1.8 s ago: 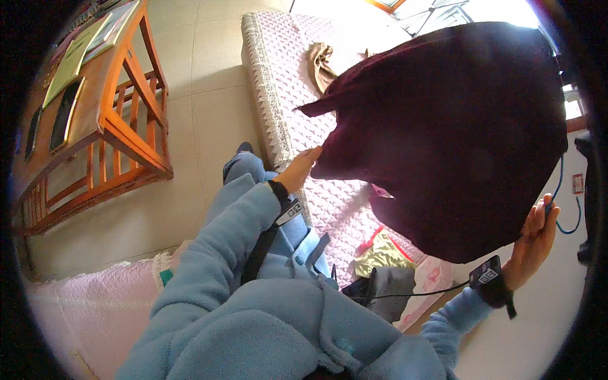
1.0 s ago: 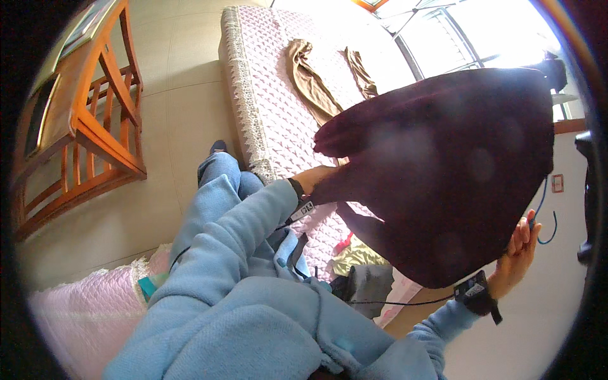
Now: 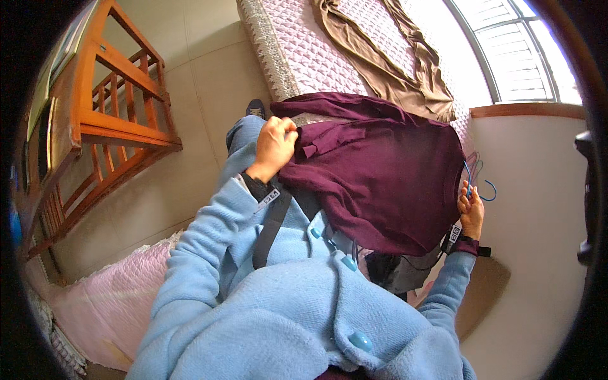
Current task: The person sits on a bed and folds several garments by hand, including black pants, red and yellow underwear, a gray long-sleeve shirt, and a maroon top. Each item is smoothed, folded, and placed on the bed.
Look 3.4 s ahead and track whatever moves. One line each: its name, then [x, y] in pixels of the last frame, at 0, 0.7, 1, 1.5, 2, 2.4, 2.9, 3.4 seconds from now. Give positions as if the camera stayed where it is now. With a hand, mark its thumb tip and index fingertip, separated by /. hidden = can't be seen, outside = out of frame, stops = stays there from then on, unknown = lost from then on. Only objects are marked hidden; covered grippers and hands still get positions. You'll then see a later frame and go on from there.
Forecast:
maroon long-sleeve top: [380, 171] [372, 168] [373, 168] [373, 168] [386, 165] [401, 145] [390, 141] [396, 113]
blue wire hanger: [470, 188] [464, 189] [463, 187] [460, 188] [469, 184] [489, 173] [476, 143] [491, 136]
left hand: [294, 130]/[292, 127] [297, 142]/[284, 127] [296, 145]/[286, 130] [307, 143]/[303, 140] [313, 157]/[324, 153] [327, 140]/[339, 137] [372, 173]/[381, 161] [363, 176]/[368, 162]
right hand: [474, 187]/[466, 182] [468, 187]/[459, 181] [465, 186]/[457, 180] [463, 185]/[454, 179] [474, 182]/[463, 173] [493, 176]/[480, 163] [478, 145]/[461, 135] [479, 135]/[471, 121]

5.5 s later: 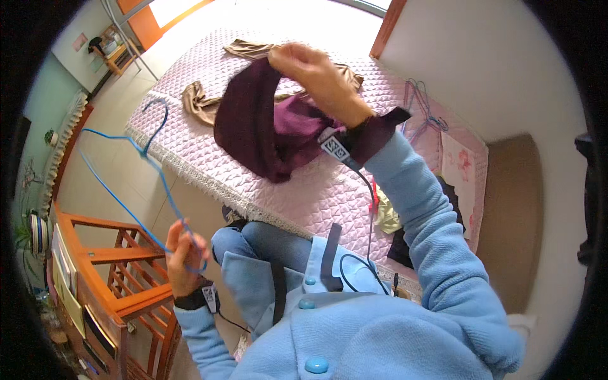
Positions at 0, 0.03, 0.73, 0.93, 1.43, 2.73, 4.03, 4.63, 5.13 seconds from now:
maroon long-sleeve top: [269, 123] [271, 133] [286, 151] [282, 155] [257, 156] [283, 107] [299, 132] [301, 173] [312, 197]
blue wire hanger: [138, 180] [139, 173] [396, 136] [407, 111] [412, 113] stops
left hand: [183, 240]/[186, 221] [191, 227]/[194, 208] [300, 195]/[285, 165] [283, 185]/[283, 174] [191, 167]/[202, 153] [255, 156]/[233, 133] [296, 159]/[290, 149] [254, 154]/[263, 153] [294, 192]/[296, 170]
right hand: [278, 65]/[272, 61] [285, 82]/[282, 79] [390, 129]/[382, 131] [397, 125]/[398, 127] [315, 170]/[313, 166] [338, 99]/[347, 89] [338, 150]/[330, 152] [339, 172]/[341, 160] [345, 184]/[335, 167]

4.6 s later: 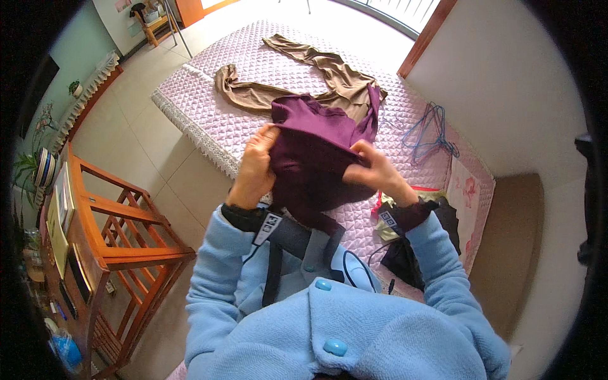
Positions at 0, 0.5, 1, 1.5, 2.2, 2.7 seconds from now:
maroon long-sleeve top: [316, 157] [321, 183] [311, 184] [302, 179] [293, 184] [293, 190]
left hand: [279, 129]/[286, 130] [306, 175]/[312, 154] [275, 171]/[278, 157] [272, 167]/[276, 155] [277, 174]/[280, 161] [278, 175]/[283, 163]
right hand: [351, 164]/[354, 154] [354, 175]/[348, 159] [345, 177]/[335, 161] [331, 153]/[322, 143] [317, 176]/[305, 152] [310, 182]/[301, 165]

